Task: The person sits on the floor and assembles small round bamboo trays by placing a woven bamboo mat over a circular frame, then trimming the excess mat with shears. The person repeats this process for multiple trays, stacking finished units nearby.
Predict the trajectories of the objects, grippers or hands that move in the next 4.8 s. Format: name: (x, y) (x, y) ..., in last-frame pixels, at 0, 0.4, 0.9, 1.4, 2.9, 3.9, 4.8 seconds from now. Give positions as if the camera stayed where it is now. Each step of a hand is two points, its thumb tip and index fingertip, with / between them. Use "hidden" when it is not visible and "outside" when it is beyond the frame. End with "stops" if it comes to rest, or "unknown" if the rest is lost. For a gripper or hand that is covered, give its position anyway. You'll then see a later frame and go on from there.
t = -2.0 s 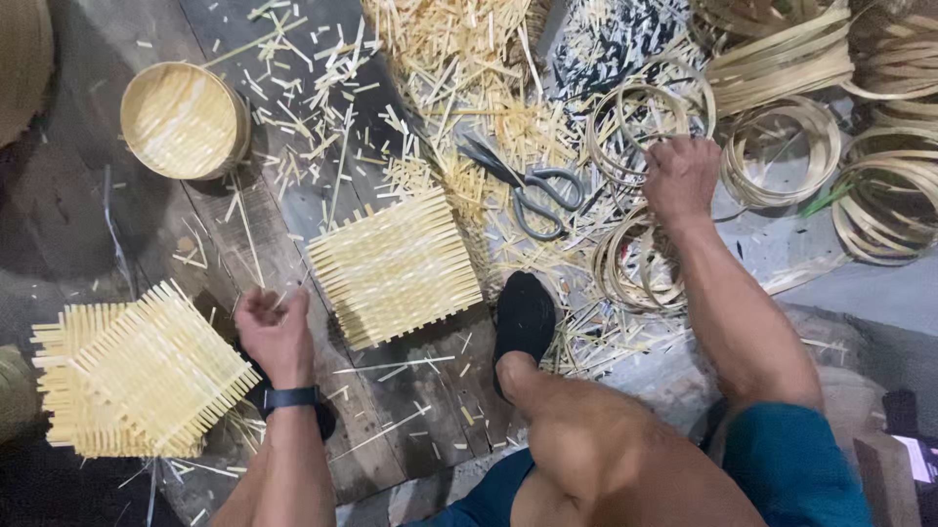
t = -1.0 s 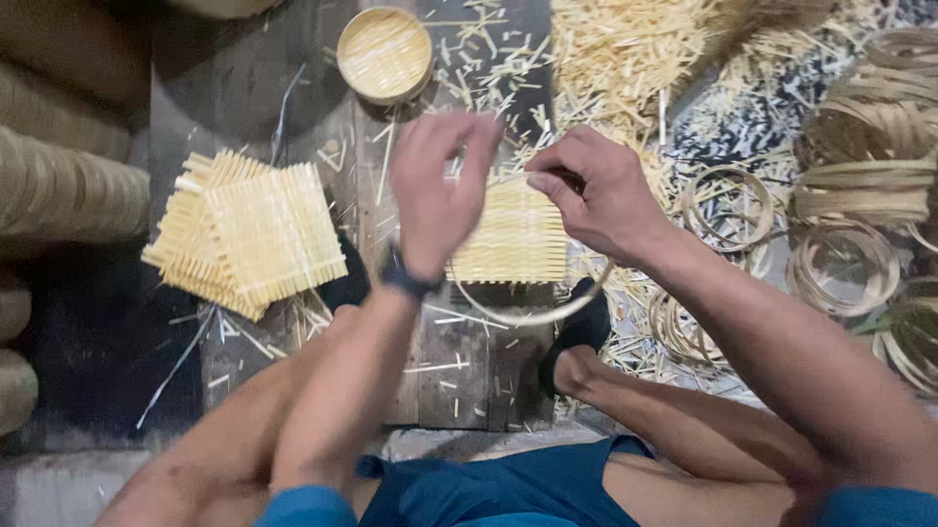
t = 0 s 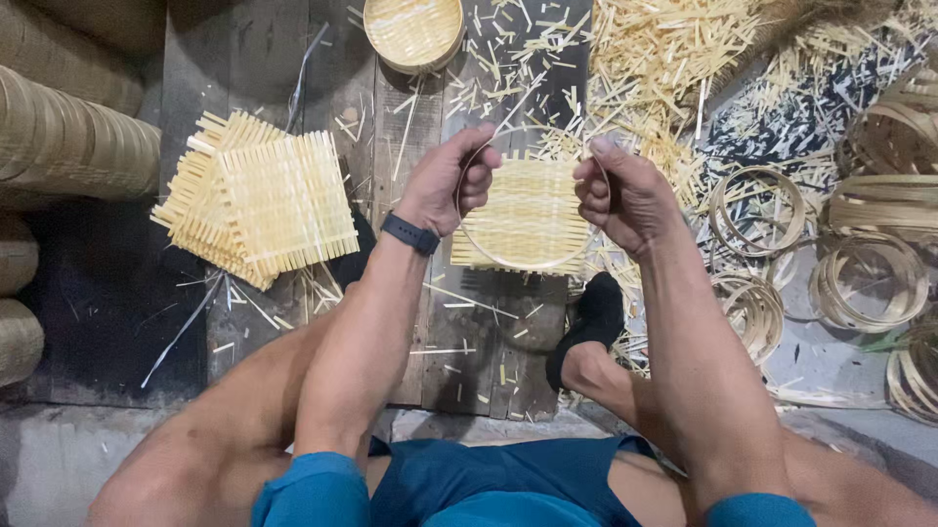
thin bamboo hoop: (531, 198) (522, 179) (517, 217) (519, 213) (533, 215) (514, 220) hidden
woven bamboo mat: (522, 215) (522, 215) (522, 215) (522, 215) (542, 203) (521, 217) (540, 217)
left hand: (482, 132)/(482, 164) (454, 145)/(471, 153) (468, 209)/(462, 204) (468, 206)/(461, 201) (528, 163)/(524, 164) (467, 188)/(461, 187) (500, 266)/(518, 239)
right hand: (603, 142)/(592, 177) (584, 174)/(578, 178) (566, 211)/(572, 202) (569, 211)/(573, 204) (527, 240)/(535, 252) (489, 173)/(507, 175) (654, 256)/(665, 242)

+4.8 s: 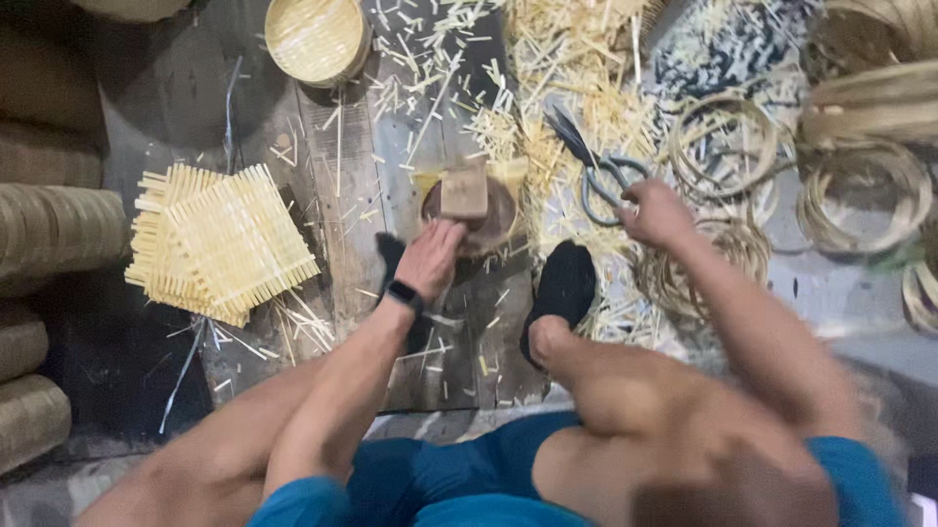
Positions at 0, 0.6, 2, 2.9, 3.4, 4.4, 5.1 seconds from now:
woven bamboo mat: (469, 202) (472, 175) (483, 190) (479, 197) hidden hidden hidden
large metal shears: (596, 165) (590, 194) (558, 180) (542, 187) (557, 187) (548, 177) (587, 170)
round wooden mold with block handle: (469, 209) (472, 182) (482, 193) (481, 199) stops
left hand: (454, 258)/(463, 228) (480, 216)/(459, 170) (496, 224)/(471, 162) (497, 227)/(494, 173) (504, 221)/(475, 157) (514, 224)/(484, 165) (491, 216)/(483, 168)
right hand: (613, 211)/(623, 194) (581, 228)/(602, 219) (563, 194)/(589, 176) (570, 191)/(585, 177) (571, 203)/(588, 188) (558, 190)/(587, 169) (596, 192)/(618, 194)

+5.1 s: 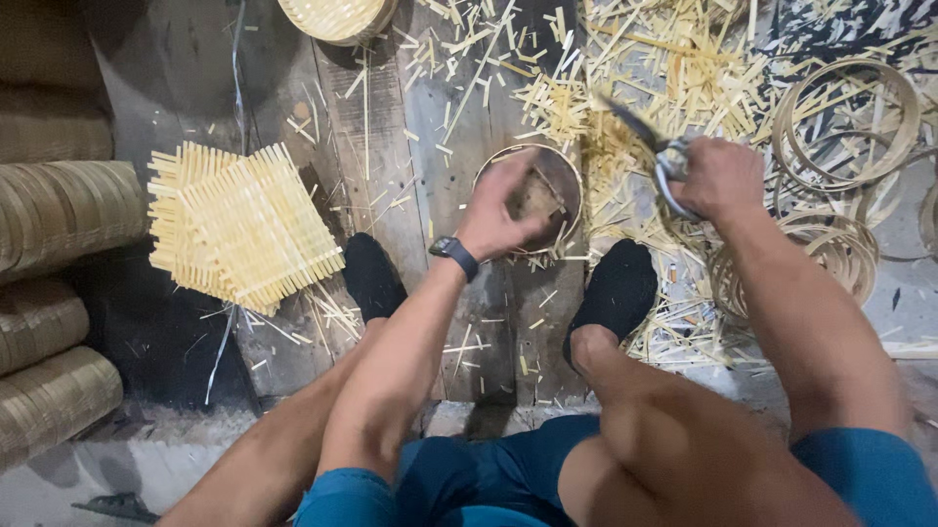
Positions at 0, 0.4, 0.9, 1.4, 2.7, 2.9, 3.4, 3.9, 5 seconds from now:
thin bamboo hoop: hidden hidden hidden hidden (502, 192) (493, 185) (437, 54) outside outside
woven bamboo mat: hidden hidden hidden hidden (502, 192) (493, 185) (437, 54) outside outside
large metal shears: (663, 149) (690, 139) stops
round wooden mold with block handle: (531, 198) (540, 215) (542, 215) (543, 211) (641, 173) (661, 186) (663, 184) (661, 183) (526, 183)
left hand: (536, 214)/(533, 157) (527, 167)/(526, 157) (501, 176)/(491, 178) (497, 202)/(496, 203) (453, 157)/(456, 184) (485, 183)/(459, 160) (434, 137)/(448, 111) (366, 41)/(372, 13) (484, 170)/(477, 159)
right hand: (668, 179)/(696, 183) (588, 195)/(596, 185) (590, 210)/(597, 208) (595, 209)/(597, 215) (639, 178)/(678, 151) (635, 189)/(691, 149) (634, 199)/(678, 166) (634, 206)/(677, 171) (550, 169)/(551, 173)

